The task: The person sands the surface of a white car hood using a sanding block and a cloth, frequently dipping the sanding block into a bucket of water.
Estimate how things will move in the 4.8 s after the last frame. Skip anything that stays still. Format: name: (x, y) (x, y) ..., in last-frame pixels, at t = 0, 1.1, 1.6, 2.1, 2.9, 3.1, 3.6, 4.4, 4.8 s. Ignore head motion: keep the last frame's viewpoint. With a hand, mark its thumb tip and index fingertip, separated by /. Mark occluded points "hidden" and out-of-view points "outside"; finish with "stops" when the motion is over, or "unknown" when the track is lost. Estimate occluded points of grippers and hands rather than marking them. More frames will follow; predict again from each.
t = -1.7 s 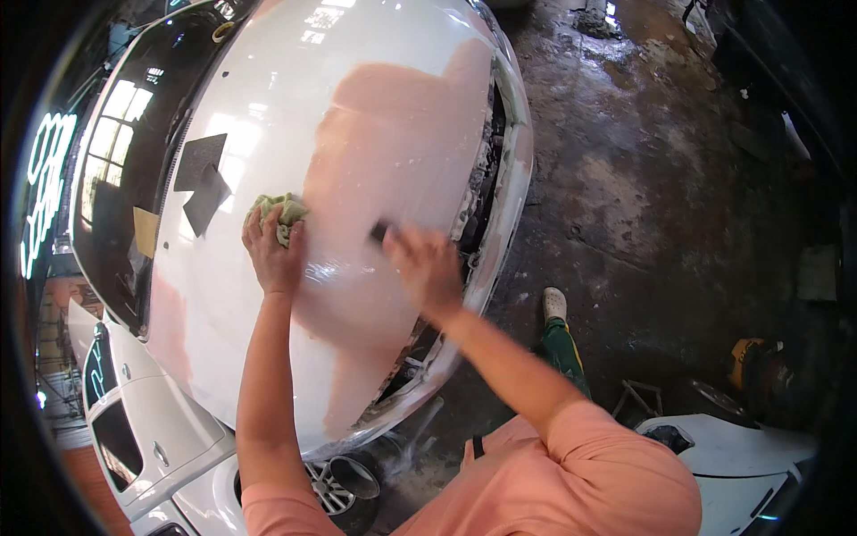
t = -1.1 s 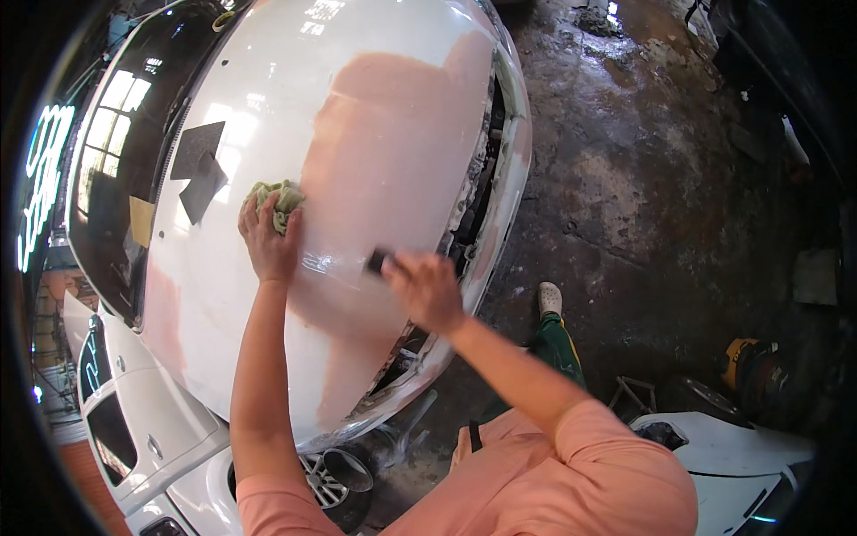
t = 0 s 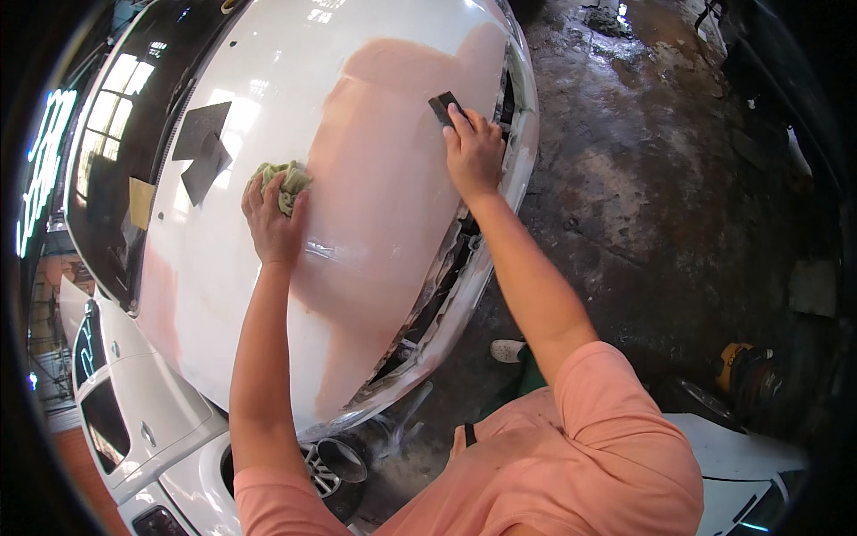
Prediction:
black sanding block: (454, 119) (504, 115) (640, 166) (712, 209) (436, 106) (378, 143) (365, 152) (355, 148) (377, 152)
green cloth: (284, 185) (284, 194) (273, 208) (273, 208) (273, 208) (273, 208) (273, 208) (291, 140) (274, 130)
left hand: (302, 194)/(282, 173) (304, 203)/(272, 178) (412, 173)/(367, 158) (427, 125)/(378, 118) (450, 132)/(431, 135) (382, 147)/(373, 156) (378, 139)/(357, 144) (351, 127)/(326, 135) (375, 127)/(350, 130)
right hand: (443, 147)/(444, 123) (503, 124)/(503, 100) (717, 306)/(720, 296) (705, 213)/(705, 198) (449, 113)/(427, 96) (398, 148)/(372, 137) (283, 198)/(248, 205) (302, 143)/(286, 144) (297, 137)/(270, 135)

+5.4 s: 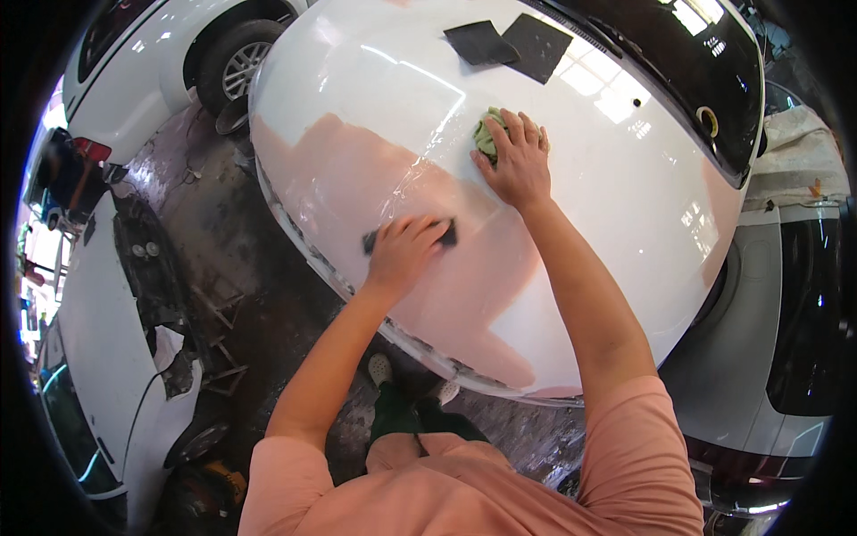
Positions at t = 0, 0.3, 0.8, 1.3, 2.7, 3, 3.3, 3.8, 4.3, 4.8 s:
black sanding block: (410, 237) (432, 204) (427, 224) (411, 265) (414, 285) (437, 262) (403, 293) (404, 276) (421, 248) (424, 244)
left hand: (434, 248)/(441, 225) (462, 217)/(470, 192) (450, 236)/(460, 215) (436, 270)/(436, 248) (439, 288)/(435, 266) (452, 276)/(447, 252) (429, 291)/(422, 273) (435, 278)/(432, 255) (453, 251)/(452, 226) (456, 244)/(452, 219)
right hand: (476, 154)/(490, 120) (469, 150)/(482, 117) (479, 145)/(487, 121) (484, 144)/(491, 119) (494, 138)/(500, 111) (488, 137)/(493, 110) stops

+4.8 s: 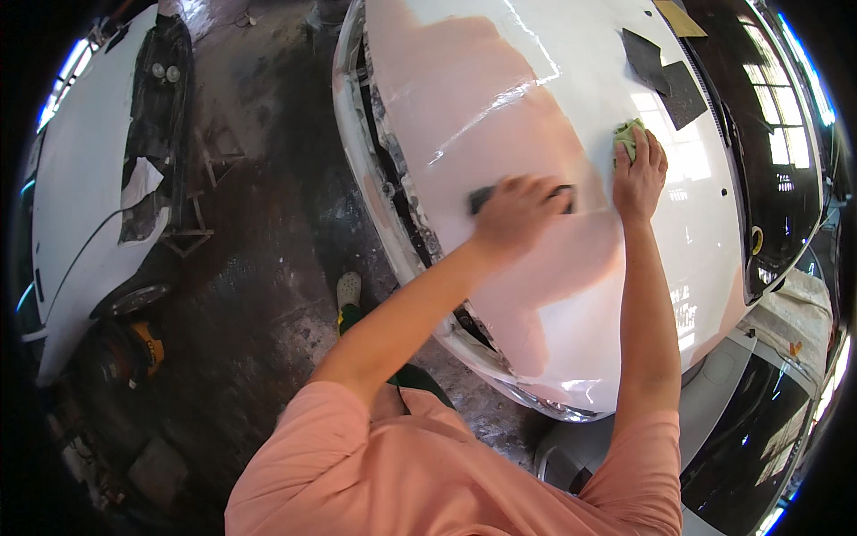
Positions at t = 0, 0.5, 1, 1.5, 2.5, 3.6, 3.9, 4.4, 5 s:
black sanding block: (522, 200) (526, 186) (541, 185) (545, 185) (297, 307) (455, 223) (420, 112) (411, 104) (421, 108)
green cloth: (629, 138) (632, 139) (632, 139) (633, 139) (641, 158) stops
left hand: (551, 218)/(565, 195) (546, 208)/(560, 185) (569, 205)/(580, 184) (573, 207)/(585, 183) (290, 303)/(277, 291) (262, 406)/(259, 406) (268, 357)/(269, 354) (270, 357)/(270, 354) (275, 362)/(274, 356)
right hand: (620, 145)/(636, 126) (619, 146)/(635, 127) (618, 147)/(634, 128) (623, 147)/(637, 127) (313, 336)/(308, 300) (453, 240)/(461, 209) (417, 128)/(428, 97) (413, 125)/(416, 95) (417, 129)/(404, 95)

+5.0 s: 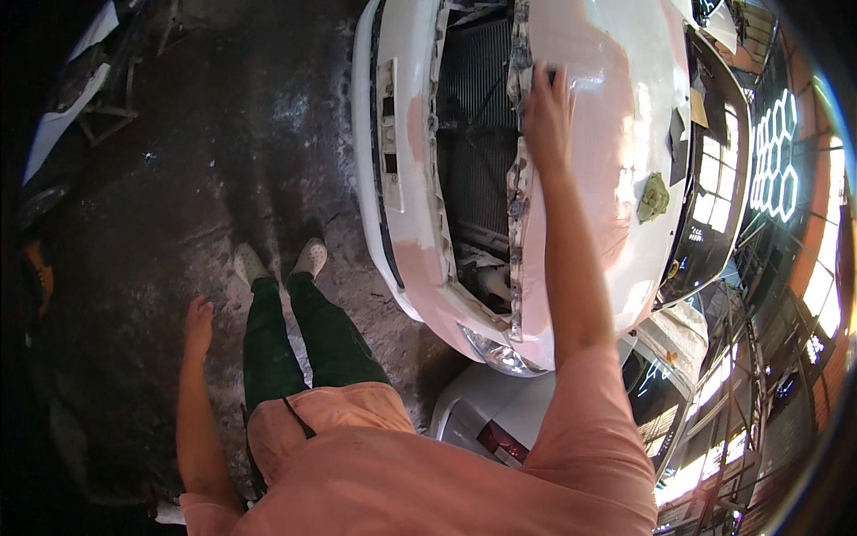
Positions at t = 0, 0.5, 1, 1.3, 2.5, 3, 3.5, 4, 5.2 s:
black sanding block: (549, 83) (536, 88) (545, 95) (556, 105) (543, 116) (534, 151) (541, 63) (559, 153) (211, 328)
left hand: (207, 303)/(201, 294) (207, 301)/(204, 294) (211, 298)/(208, 292) (207, 310)/(205, 302) (201, 304)/(199, 299) (181, 334)/(184, 331) (159, 264)/(158, 257) (372, 130)/(363, 100) (537, 165)/(577, 166)
right hand: (529, 96)/(541, 63) (519, 103)/(526, 73) (528, 109)/(535, 80) (540, 115)/(547, 87) (528, 130)/(534, 100) (519, 162)/(523, 135) (534, 81)/(536, 51) (544, 171)/(566, 146) (212, 315)/(226, 330)

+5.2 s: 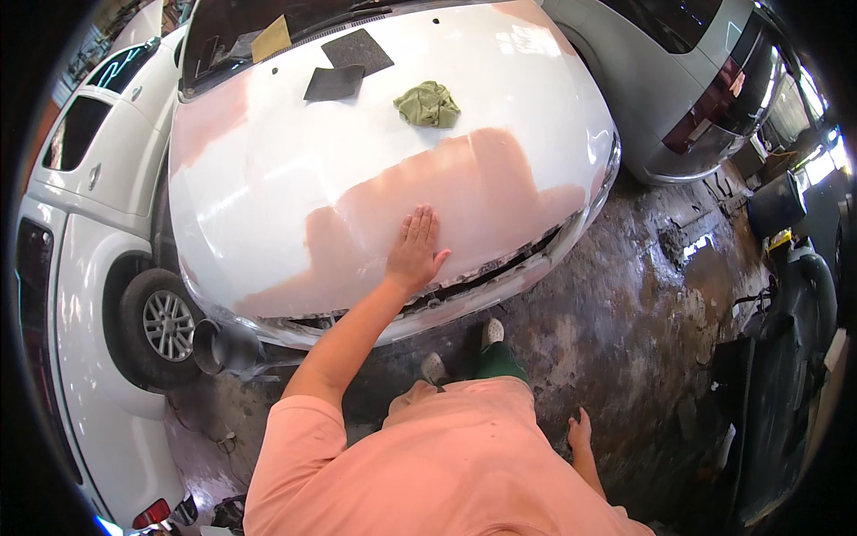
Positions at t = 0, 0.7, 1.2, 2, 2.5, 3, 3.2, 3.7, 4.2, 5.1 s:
black sanding block: (577, 419) (556, 444) hidden hidden (538, 457) (534, 458) (533, 458) hidden hidden hidden
green cloth: (427, 105) (427, 105) (427, 105) (427, 105) (427, 105) (427, 105) (427, 105) (427, 105) (461, 146) (322, 402)
left hand: (448, 252)/(433, 213) (471, 230)/(464, 190) (493, 193)/(477, 156) (482, 285)/(484, 246) (490, 214)/(479, 177) (487, 283)/(489, 243) (482, 293)/(489, 256) (462, 159)/(449, 121) (473, 169)/(463, 147) (305, 403)/(307, 394)
right hand: (570, 419)/(580, 408) (553, 438)/(565, 430) (546, 454)/(558, 447) (536, 452)/(549, 443) (537, 448)/(550, 440) (524, 458)/(537, 450) (530, 449)/(542, 442) (529, 429)/(542, 421) (567, 392)/(574, 382) (558, 340)/(558, 329)

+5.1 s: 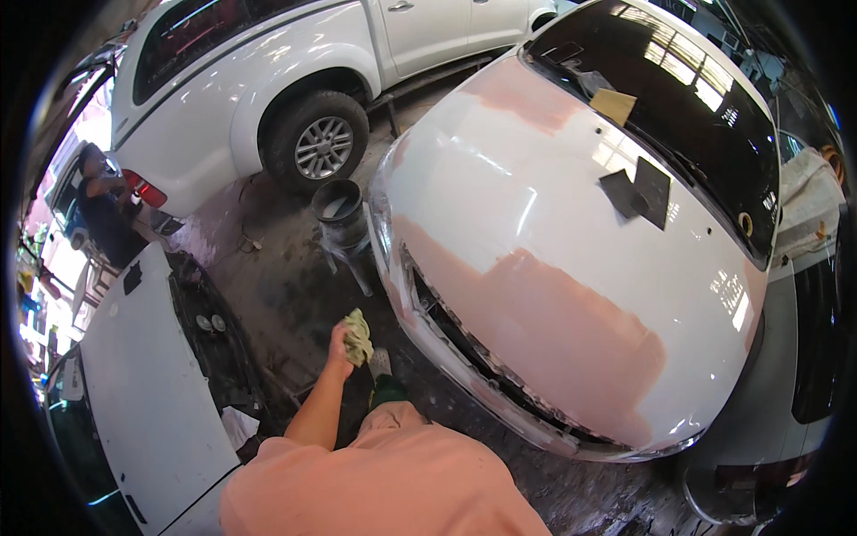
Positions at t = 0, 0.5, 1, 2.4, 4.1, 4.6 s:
black sanding block: hidden hidden hidden hidden (597, 337) (544, 302)
green cloth: (355, 336) (334, 219) hidden (551, 277) (595, 257) (591, 248)
left hand: (346, 322)/(354, 319) (339, 214)/(340, 212) (352, 251)/(348, 253) (547, 282)/(559, 261) (577, 265)/(603, 254) (576, 262)/(603, 253)
right hand: (509, 497)/(517, 492) (492, 482)/(499, 481) (461, 480)/(466, 481) (408, 492)/(420, 496) (581, 335)/(595, 323) (552, 312)/(560, 293)

